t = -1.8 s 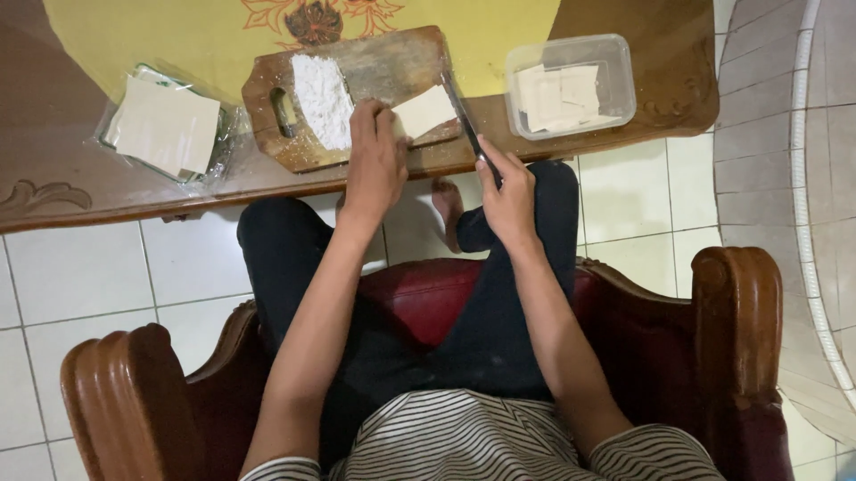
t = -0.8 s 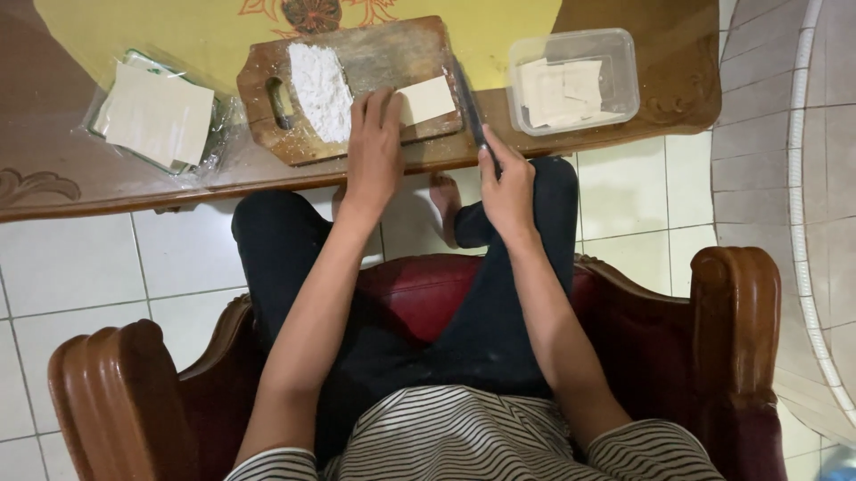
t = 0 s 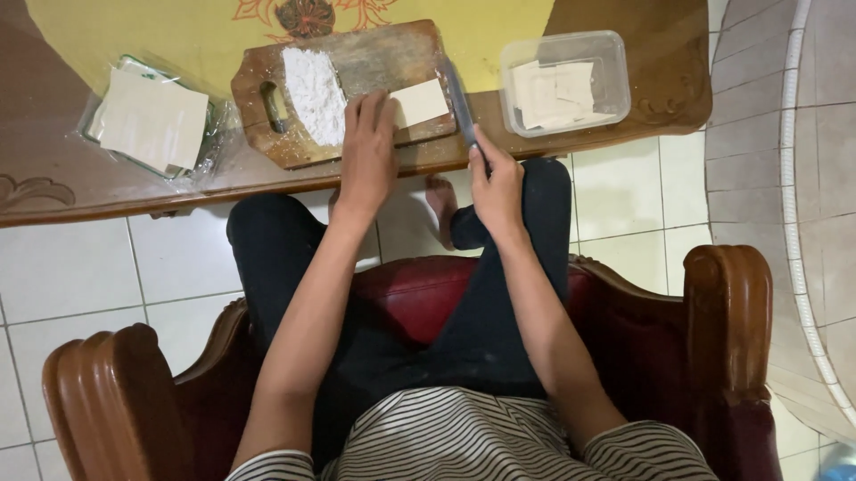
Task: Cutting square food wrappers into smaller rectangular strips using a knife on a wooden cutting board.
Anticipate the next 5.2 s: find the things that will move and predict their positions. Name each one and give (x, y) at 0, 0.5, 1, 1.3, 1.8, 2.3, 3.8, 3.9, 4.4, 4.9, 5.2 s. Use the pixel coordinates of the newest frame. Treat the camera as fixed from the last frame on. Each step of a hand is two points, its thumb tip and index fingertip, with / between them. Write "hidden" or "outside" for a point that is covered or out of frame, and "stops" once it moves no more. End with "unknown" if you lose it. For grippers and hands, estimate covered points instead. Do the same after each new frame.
black-handled kitchen knife: (464, 116) (426, 128) (431, 123) (428, 121) (398, 132) (440, 117) (425, 125) (433, 118) (407, 134) (447, 111) (444, 121)
left hand: (366, 143)/(394, 102) (381, 123)/(385, 88) (384, 123)/(373, 81) (377, 135)/(380, 84) (376, 146)/(377, 85) (375, 145)/(378, 92) (362, 144)/(385, 101) (365, 139)/(386, 100) (370, 131)/(387, 105) (383, 125)/(387, 105) (397, 124)/(388, 97)
right hand: (474, 150)/(476, 126) (441, 165)/(439, 134) (442, 162)/(442, 132) (439, 161)/(438, 132) (413, 169)/(407, 140) (447, 147)/(444, 119) (441, 158)/(431, 129) (446, 155)/(440, 125) (424, 167)/(413, 139) (457, 141)/(448, 115) (448, 146)/(438, 119)

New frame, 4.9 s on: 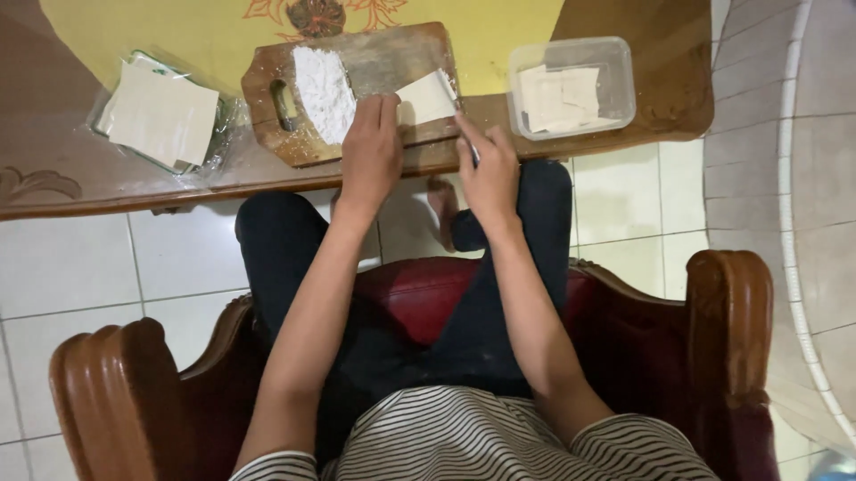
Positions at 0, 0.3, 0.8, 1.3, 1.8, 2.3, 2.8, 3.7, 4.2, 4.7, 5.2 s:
black-handled kitchen knife: (456, 112) (452, 122) (461, 113) (468, 117) (427, 134) (453, 116) (454, 118) (460, 116) (465, 115) (458, 115) (453, 119)
left hand: (392, 124)/(396, 105) (406, 124)/(398, 97) (388, 129)/(402, 84) (382, 142)/(396, 85) (401, 123)/(390, 83) (421, 136)/(398, 87) (399, 130)/(406, 76) (398, 122)/(407, 82) (383, 124)/(405, 84) (391, 120)/(401, 83) (395, 120)/(402, 84)
right hand: (465, 142)/(457, 116) (455, 147)/(447, 121) (465, 143)/(466, 113) (472, 149)/(475, 122) (437, 162)/(433, 135) (461, 153)/(460, 127) (462, 150)/(461, 126) (469, 154)/(468, 129) (472, 148)/(474, 124) (465, 151)/(467, 125) (451, 158)/(455, 127)

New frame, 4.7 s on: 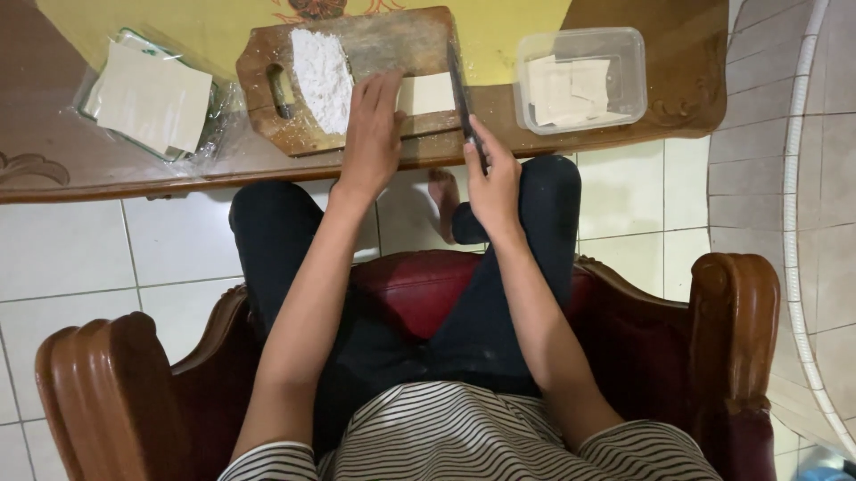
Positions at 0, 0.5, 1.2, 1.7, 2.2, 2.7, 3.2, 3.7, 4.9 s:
black-handled kitchen knife: (463, 107) (458, 111) (466, 113) (419, 116) (420, 114) (419, 113) (417, 112) (417, 112) (473, 119)
left hand: (393, 111)/(404, 72) (397, 110)/(405, 73) (391, 112)/(405, 76) (393, 114)/(400, 69) (402, 141)/(411, 101) (403, 140)/(410, 106) (406, 132)/(411, 109) (406, 127)/(412, 107) (394, 129)/(412, 86)
right hand: (469, 145)/(472, 117) (454, 152)/(459, 119) (461, 146)/(468, 116) (423, 157)/(424, 124) (425, 160)/(422, 125) (424, 160)/(421, 126) (423, 160)/(421, 126) (427, 156)/(421, 123) (473, 159)/(478, 128)

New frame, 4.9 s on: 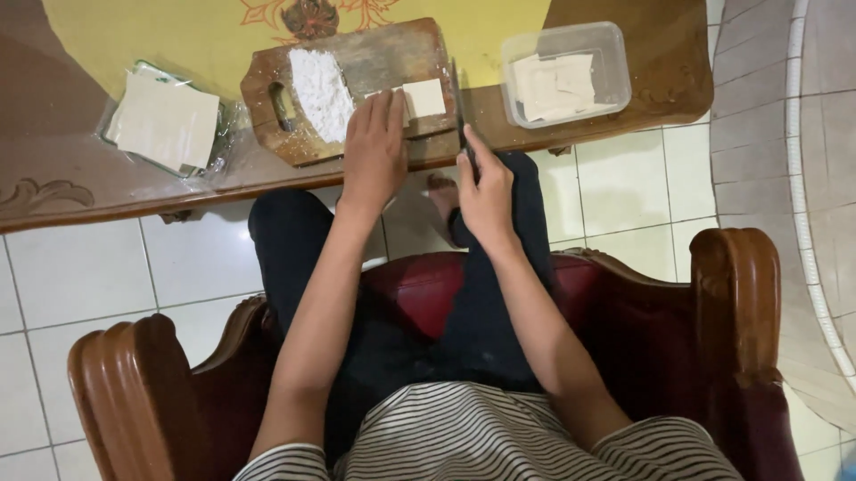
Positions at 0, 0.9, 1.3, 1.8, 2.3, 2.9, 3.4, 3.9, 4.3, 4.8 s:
black-handled kitchen knife: (460, 119) (454, 128) (448, 136) (454, 132) (453, 125) (457, 123) (453, 130) (448, 145) (608, 86) (576, 61)
small cut stack of wrapper strips: (412, 100) (413, 104) (420, 101) (424, 103) (427, 119) (417, 96) (408, 92) (406, 90) (352, 72) (343, 67)
left hand: (388, 135)/(400, 93) (401, 125)/(393, 101) (387, 99)/(414, 98) (430, 120)/(415, 84) (417, 144)/(417, 104) (412, 105)/(418, 90) (410, 99)/(419, 78) (405, 108)/(414, 86) (352, 73)/(329, 46) (345, 75)/(324, 38)
right hand: (463, 156)/(466, 127) (466, 159)/(462, 134) (460, 161)/(456, 136) (463, 157)/(462, 132) (467, 162)/(465, 135) (469, 159)/(471, 128) (457, 164)/(460, 129) (453, 175)/(454, 139) (556, 126)/(572, 117) (527, 111)/(553, 94)

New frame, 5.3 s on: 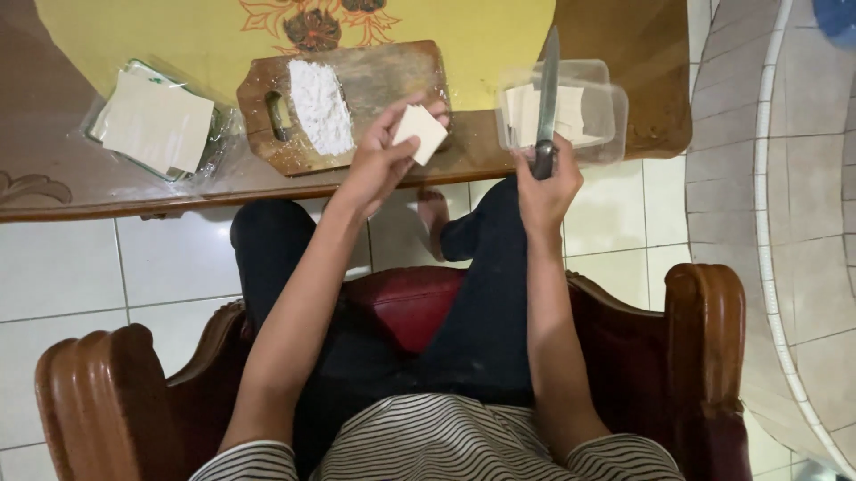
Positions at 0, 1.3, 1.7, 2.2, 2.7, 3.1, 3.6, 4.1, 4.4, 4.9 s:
black-handled kitchen knife: (547, 107) (606, 134) (511, 116) (497, 117) (493, 121) (503, 117) (510, 115) stops
small cut stack of wrapper strips: (420, 134) (535, 115) hidden hidden hidden hidden hidden hidden hidden hidden
clear plastic container lid: (568, 118) (627, 135) (586, 127) (549, 113) stops
large square wonton wrapper stack: (156, 122) (156, 122) (156, 122) (156, 122) (156, 122) (156, 122) (161, 113) (156, 113) (175, 112) (178, 115)
left hand: (424, 141)/(423, 96) (430, 127)/(466, 95) (340, 138)/(360, 118) (309, 130)/(320, 110) (198, 115)/(114, 114) (225, 137)/(110, 116) (220, 127)/(110, 115) (192, 116)/(123, 115) (224, 126)/(125, 112) (229, 131)/(127, 116)
right hand: (516, 148)/(541, 134) (555, 157)/(594, 153) (513, 150)/(527, 132) (504, 155)/(517, 134) (503, 155)/(513, 132) (510, 152)/(529, 130) (512, 152)/(532, 127) stops

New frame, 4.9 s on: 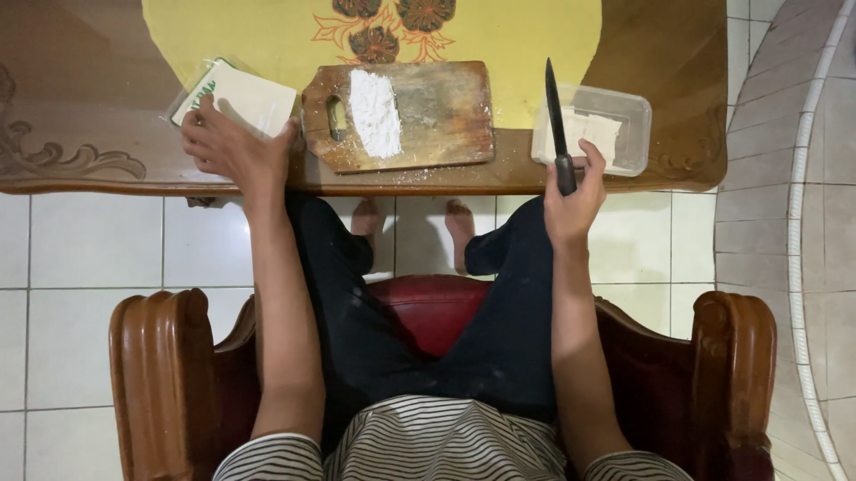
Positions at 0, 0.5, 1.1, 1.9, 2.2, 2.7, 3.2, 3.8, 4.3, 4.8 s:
black-handled kitchen knife: (558, 127) (558, 125) (559, 124) (560, 123) (559, 123) (561, 123) (502, 86) (510, 35) (466, 77) (403, 120)
large square wonton wrapper stack: (251, 103) (247, 102) (251, 102) (270, 114) (276, 113) (352, 105) (422, 109) (427, 109) (408, 112) (390, 109)
left hand: (291, 123)/(209, 100) (281, 116)/(208, 100) (284, 116)/(215, 99) (268, 127)/(202, 96) (248, 126)/(184, 91) (354, 111)/(288, 84) (393, 111)/(367, 92) (365, 111)/(424, 88) (397, 120)/(405, 94) (387, 108)/(392, 73)
right hand: (555, 165)/(580, 143) (555, 165)/(580, 142) (554, 164)/(579, 143) (554, 167)/(579, 143) (550, 163)/(578, 142) (521, 160)/(524, 153) (461, 120)/(478, 114) (458, 85)/(487, 70) (475, 106)/(467, 126) (414, 139)/(425, 151)

